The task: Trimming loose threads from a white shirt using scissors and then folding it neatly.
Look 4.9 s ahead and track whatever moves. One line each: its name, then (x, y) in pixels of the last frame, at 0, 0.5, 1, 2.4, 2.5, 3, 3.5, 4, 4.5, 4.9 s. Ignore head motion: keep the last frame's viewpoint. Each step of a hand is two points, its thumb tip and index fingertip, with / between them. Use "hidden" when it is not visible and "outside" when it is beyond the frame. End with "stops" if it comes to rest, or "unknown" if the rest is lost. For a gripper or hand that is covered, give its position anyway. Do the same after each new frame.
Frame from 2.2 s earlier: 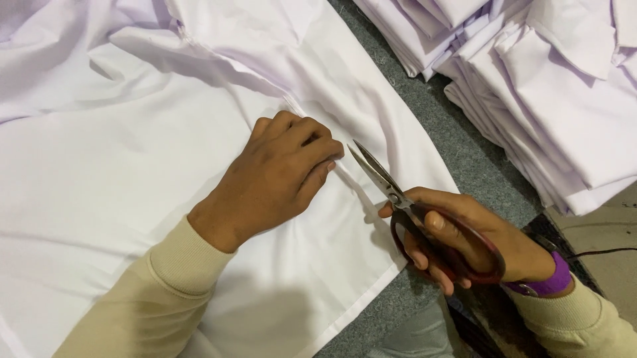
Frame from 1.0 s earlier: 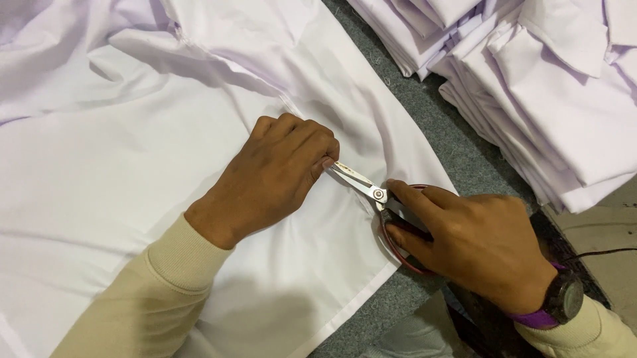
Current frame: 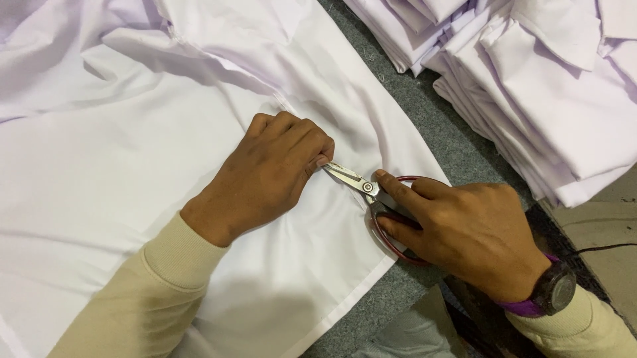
red-handled metal scissors: (379, 196) (380, 196) (379, 197) (379, 196) (382, 197) (497, 145) (367, 52) (238, 41) outside (231, 179)
white collared shirt: (144, 147) (144, 147) (144, 148) (142, 146) (140, 147) (135, 184) (175, 225) (146, 234) (171, 217) (192, 184)
left hand: (317, 152)/(319, 164) (314, 152)/(318, 164) (313, 151)/(318, 163) (308, 148)/(316, 158) (309, 143)/(315, 151) (462, 352)/(504, 342) (119, 144)/(83, 94) outside outside outside
right hand: (382, 220)/(383, 176) (384, 221)/(384, 175) (382, 222)/(383, 175) (381, 220)/(381, 173) (387, 225)/(383, 175) (489, 177)/(498, 122) (315, 88)/(342, 10) (260, 67)/(243, 24) outside (246, 206)/(223, 165)

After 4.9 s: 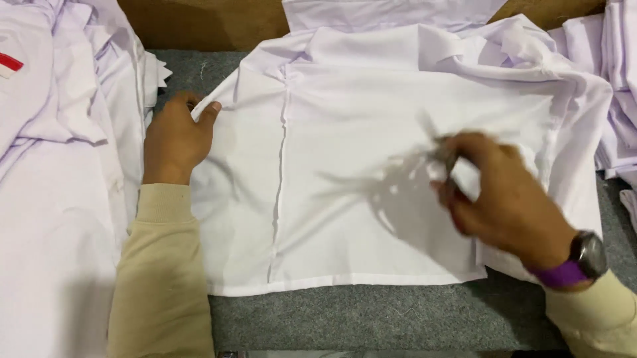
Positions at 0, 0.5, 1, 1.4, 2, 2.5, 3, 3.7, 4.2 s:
red-handled metal scissors: (447, 164) (446, 295) (397, 179) (342, 89) (340, 104) (341, 101) (337, 114) (326, 112) (321, 113)
white collared shirt: (383, 159) (390, 165) (385, 189) (381, 166) (382, 155) (383, 152) (382, 153) (384, 156) (383, 159)
left hand: (216, 106)/(202, 107) (213, 105)/(213, 112) (240, 87)/(228, 74) (282, 118)/(277, 95) (279, 103)/(283, 101) (280, 105)/(283, 91) (276, 96)/(282, 96) (280, 92)/(284, 96) (282, 91)/(285, 97)
right hand: (443, 187)/(447, 153) (458, 318)/(438, 276) (403, 211)/(401, 171) (333, 107)/(344, 83) (341, 120)/(340, 90) (339, 114)/(337, 85) (344, 130)/(335, 101) (330, 128)/(325, 99) (325, 128)/(319, 97)

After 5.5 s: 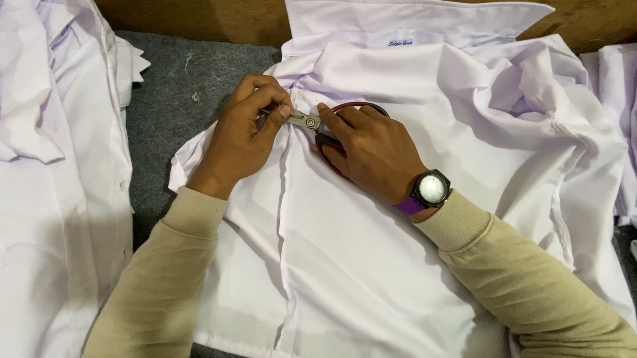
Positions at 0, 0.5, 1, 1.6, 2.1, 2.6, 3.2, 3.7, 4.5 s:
red-handled metal scissors: (318, 127) (317, 127) (332, 130) (326, 129) (325, 129) (326, 129) (356, 133) (340, 153) (338, 152)
left hand: (283, 104)/(287, 112) (284, 107)/(288, 112) (281, 101)/(284, 107) (282, 101)/(285, 108) (277, 98)/(282, 107) (271, 96)/(279, 102) (265, 91)/(274, 96) (266, 92)/(273, 98) (270, 95)/(275, 103)
right hand: (324, 145)/(318, 109) (323, 146)/(317, 110) (337, 150)/(333, 113) (335, 148)/(328, 113) (331, 149)/(324, 113) (333, 149)/(326, 113) (353, 150)/(344, 126) (347, 127)/(326, 173) (344, 127)/(327, 174)

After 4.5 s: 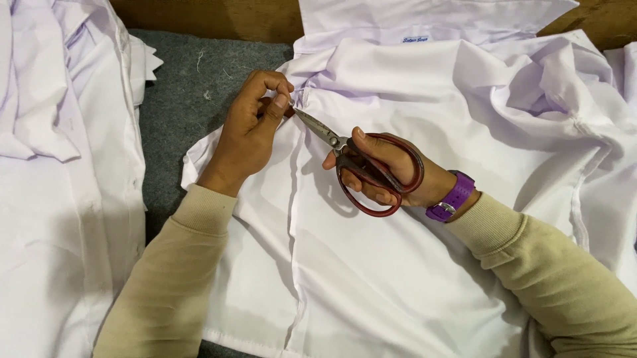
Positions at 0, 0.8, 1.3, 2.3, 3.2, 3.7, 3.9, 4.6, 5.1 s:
red-handled metal scissors: (348, 151) (337, 151) (337, 142) (357, 130) (358, 133) (354, 138) (352, 142) stops
left hand: (280, 93)/(285, 101) (276, 90)/(281, 97) (279, 92)/(284, 100) (178, 72)/(190, 59) (304, 132)/(288, 95) (302, 157)/(301, 107) (311, 141)/(302, 115) (298, 119)/(304, 114) (298, 118)/(302, 110)
right hand: (355, 125)/(337, 173) (342, 123)/(326, 176) (344, 112)/(326, 164) (375, 108)/(331, 144) (368, 119)/(334, 144) (358, 129)/(336, 154) (354, 134)/(335, 160) (353, 133)/(338, 166) (352, 135)/(337, 167)

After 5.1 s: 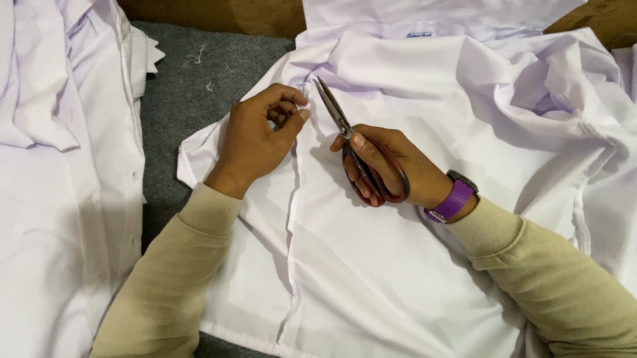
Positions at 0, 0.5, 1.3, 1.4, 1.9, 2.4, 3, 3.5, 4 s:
left hand: (299, 112)/(304, 105) (304, 109)/(305, 94) (304, 120)/(307, 93) (305, 120)/(308, 96) (301, 108)/(301, 90) (291, 104)/(301, 85) (315, 118)/(308, 95) (311, 119)/(300, 92) (307, 120)/(301, 93)
right hand: (353, 130)/(337, 163) (346, 139)/(342, 179) (343, 133)/(338, 175) (344, 134)/(336, 169) (348, 141)/(331, 165) (347, 140)/(331, 164) (348, 138)/(330, 161) (352, 132)/(332, 152) (348, 140)/(332, 157)

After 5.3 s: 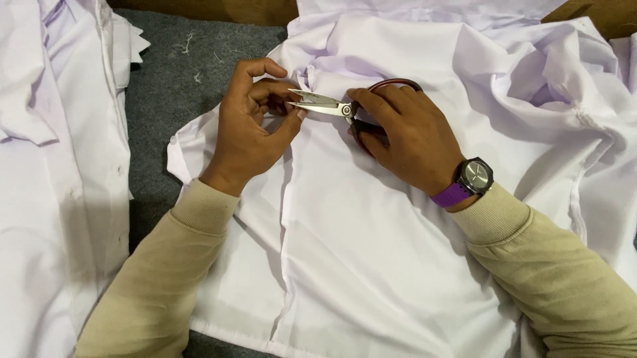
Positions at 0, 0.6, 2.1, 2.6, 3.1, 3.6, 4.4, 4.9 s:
red-handled metal scissors: (354, 111) (354, 109) (383, 76) (382, 78) (390, 76) (457, 46) (543, 100) (518, 107)
white collared shirt: (398, 189) (399, 189) (398, 211) (398, 211) (403, 198) (394, 188) (375, 208) (366, 203)
left hand: (305, 111)/(282, 78) (308, 111)/(284, 79) (249, 288)/(240, 241) (220, 295)/(175, 244) (320, 152)/(338, 118) (323, 79)/(317, 52) (277, 114)/(275, 61) (423, 236)/(428, 210)
right hand: (360, 125)/(352, 93) (358, 122)/(350, 93) (384, 97)/(379, 60) (385, 98)/(379, 63) (387, 91)/(391, 52) (443, 53)/(456, 18) (516, 118)/(549, 75) (502, 122)/(525, 84)

